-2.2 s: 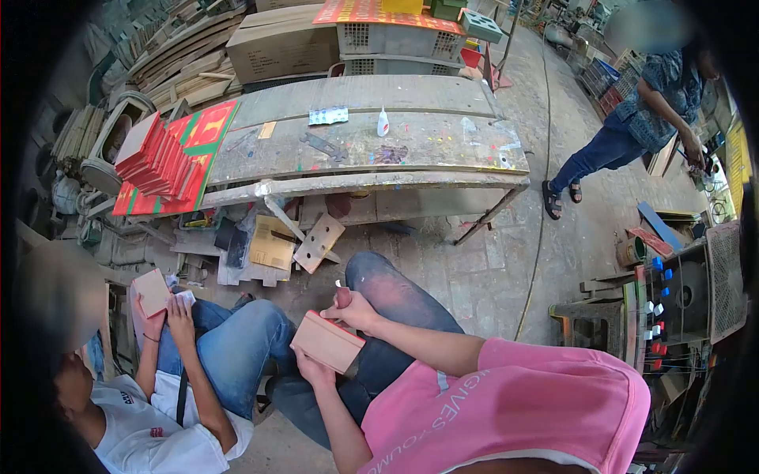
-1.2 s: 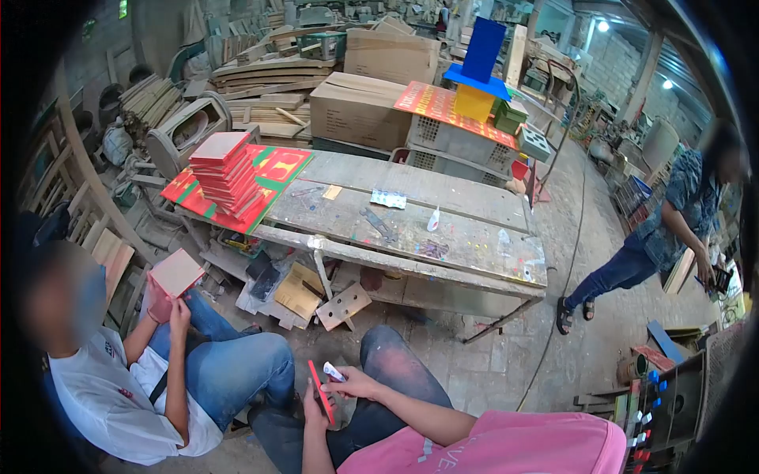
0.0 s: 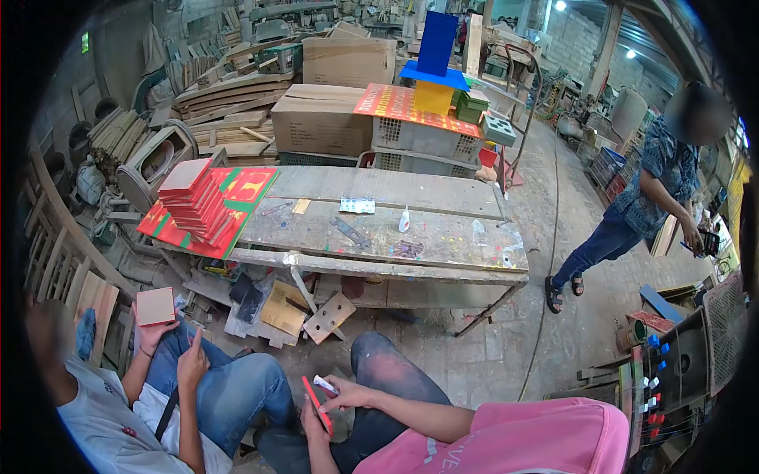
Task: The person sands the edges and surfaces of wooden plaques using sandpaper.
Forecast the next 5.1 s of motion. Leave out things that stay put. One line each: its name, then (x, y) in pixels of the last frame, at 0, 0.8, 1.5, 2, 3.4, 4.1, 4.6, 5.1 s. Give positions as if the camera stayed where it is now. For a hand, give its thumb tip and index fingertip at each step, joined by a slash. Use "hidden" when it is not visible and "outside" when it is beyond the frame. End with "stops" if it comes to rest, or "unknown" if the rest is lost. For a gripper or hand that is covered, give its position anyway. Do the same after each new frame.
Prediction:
red-edged wooden plaque: (317, 405) (321, 406) (338, 412) (318, 406) (324, 403) (312, 401) (315, 401) (322, 402)
folded sandpaper with printed white backing: (325, 385) (335, 368) (354, 356) (327, 382) (340, 359) (326, 394) (331, 405) (333, 402)
left hand: (303, 396)/(316, 397) (309, 394)/(319, 398) (322, 396)/(330, 398) (304, 396)/(318, 401) (311, 393)/(326, 402) (301, 394)/(308, 393) (304, 392)/(307, 394) (314, 395)/(309, 392)
right hand: (320, 409)/(319, 388) (323, 382)/(327, 371) (328, 366)/(339, 356) (323, 410)/(315, 379) (331, 361)/(335, 364) (317, 403)/(327, 401) (326, 416)/(331, 412) (327, 414)/(332, 411)

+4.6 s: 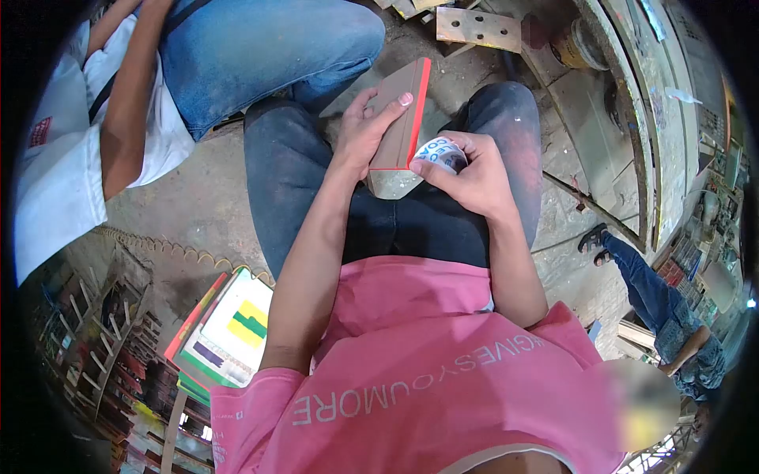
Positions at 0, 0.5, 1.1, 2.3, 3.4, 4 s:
red-edged wooden plaque: (401, 115) (410, 125) (409, 125) (416, 138) (412, 135) (417, 143)
folded sandpaper with printed white backing: (440, 154) (445, 152) (441, 160) (460, 138) (458, 149) (485, 125)
left hand: (405, 94)/(390, 93) (414, 110)/(396, 92) (415, 110)/(398, 93) (424, 124)/(406, 95) (427, 125)/(408, 91) (431, 133)/(416, 95)
right hand: (416, 167)/(425, 163) (421, 164)/(428, 162) (420, 170)/(429, 167) (435, 146)/(440, 145) (433, 161)/(440, 158) (453, 131)/(460, 131)

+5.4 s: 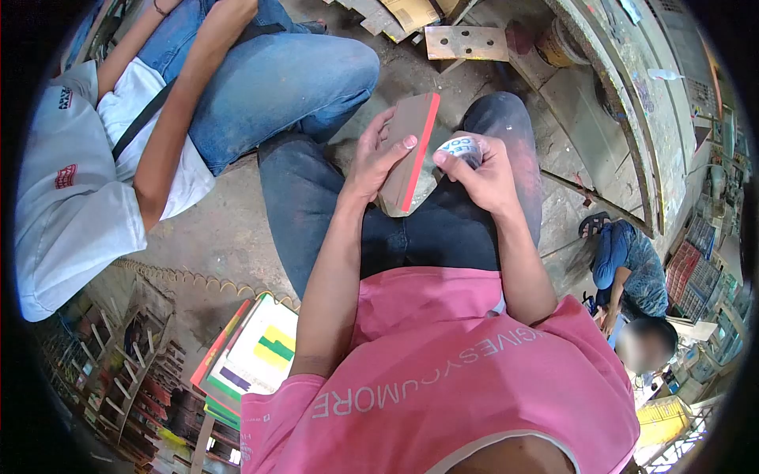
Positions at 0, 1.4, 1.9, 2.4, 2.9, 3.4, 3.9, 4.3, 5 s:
red-edged wooden plaque: (409, 150) (415, 156) (416, 157) (418, 159) (414, 157) (419, 164) (410, 149) (417, 158) (415, 158)
folded sandpaper with printed white backing: (459, 150) (459, 150) (475, 138) (469, 143) (473, 140) (483, 133) (453, 155) (467, 141) (467, 145)
left hand: (413, 136)/(402, 110) (424, 146)/(408, 117) (427, 149)/(410, 120) (427, 152)/(412, 122) (426, 149)/(409, 117) (432, 160)/(416, 121) (418, 140)/(401, 113) (427, 152)/(410, 116) (426, 151)/(409, 118)
right hand: (436, 153)/(443, 160) (438, 154)/(443, 156) (452, 140)/(454, 141) (447, 148)/(450, 146) (453, 141)/(455, 144) (460, 132)/(462, 135) (433, 161)/(438, 162) (448, 142)/(453, 143) (443, 148)/(453, 152)

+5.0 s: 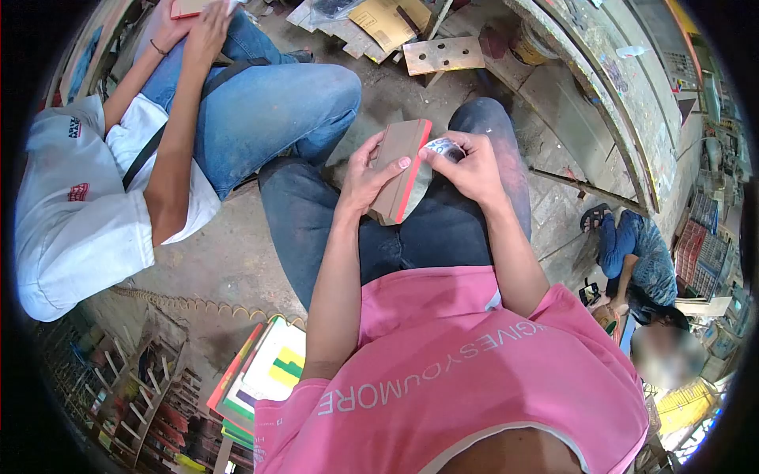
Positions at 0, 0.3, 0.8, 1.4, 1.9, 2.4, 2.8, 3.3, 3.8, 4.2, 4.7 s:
red-edged wooden plaque: (400, 168) (405, 174) (399, 165) (402, 169) (397, 160) (368, 146) (380, 150) stops
folded sandpaper with printed white backing: (444, 149) (468, 127) (445, 129) (465, 120) (441, 130) (421, 146) (422, 152) (418, 157) (422, 153) (414, 165) (417, 156)
left hand: (408, 159)/(392, 132) (413, 165)/(397, 134) (404, 153)/(393, 134) (408, 157)/(399, 135) (401, 147)/(395, 133) (360, 127)/(365, 135) (376, 132)/(383, 140) (385, 140)/(378, 141) (378, 135)/(378, 139) (379, 138)/(376, 140) (380, 135)/(385, 140)
right hand: (422, 155)/(432, 158) (448, 124)/(450, 127) (415, 157)/(429, 118) (437, 125)/(449, 115) (412, 150)/(428, 117) (397, 171)/(407, 139) (402, 158)/(410, 168) (400, 167)/(408, 171) (403, 162)/(408, 170) (397, 175)/(407, 178) (399, 163)/(407, 169)

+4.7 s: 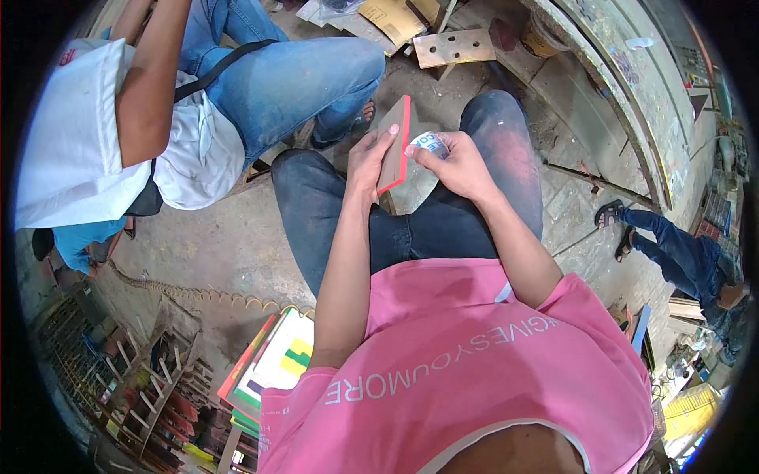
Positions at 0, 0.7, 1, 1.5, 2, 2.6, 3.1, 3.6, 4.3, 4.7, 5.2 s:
red-edged wooden plaque: (394, 145) (395, 145) (386, 142) (395, 148) (422, 173) (423, 167) (431, 134) (408, 123) (388, 154) (402, 172) (404, 191)
folded sandpaper with printed white backing: (428, 146) (429, 145) (427, 154) (430, 139) (490, 109) (460, 122) (495, 112) (478, 112) (460, 122) (456, 129) (403, 164)
left hand: (391, 125)/(397, 131) (395, 127)/(396, 132) (383, 123)/(389, 130) (393, 128)/(390, 133) (423, 153)/(418, 138) (420, 175)/(422, 130) (410, 147)/(396, 119) (369, 127)/(346, 120) (364, 130)/(358, 109) (395, 136)/(384, 113) (376, 132)/(391, 152)
right hand: (410, 153)/(418, 159) (411, 154)/(421, 157) (408, 164)/(419, 168) (405, 170)/(419, 140) (469, 106)/(468, 110) (448, 118)/(449, 128) (465, 111)/(469, 108) (452, 114)/(480, 100) (445, 118)/(442, 124) (436, 126)/(431, 133) (395, 199)/(400, 177)

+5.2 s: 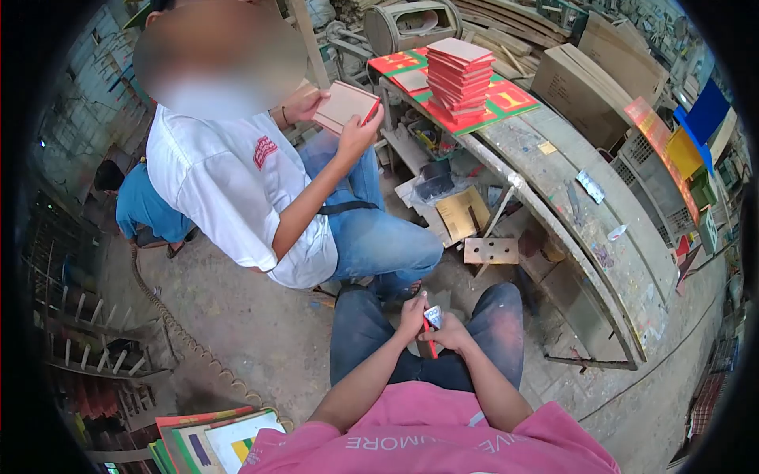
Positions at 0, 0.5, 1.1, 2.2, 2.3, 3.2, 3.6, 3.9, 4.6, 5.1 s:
red-edged wooden plaque: (427, 337) (457, 296) (457, 290) (432, 306) stops
folded sandpaper with printed white backing: (433, 318) (496, 293) (500, 290) (460, 302) (460, 304) (464, 308) (469, 302) (467, 304) stops
left hand: (423, 293)/(427, 310) (448, 310)/(439, 280) (421, 284)/(419, 267) (438, 321)/(440, 279) (438, 323)/(440, 280) (442, 325)/(445, 288) stops
right hand: (420, 338)/(428, 327) (476, 295)/(481, 295) (482, 292)/(490, 289) (452, 302)/(451, 307) (449, 306)/(450, 308) (454, 311)/(460, 309) stops

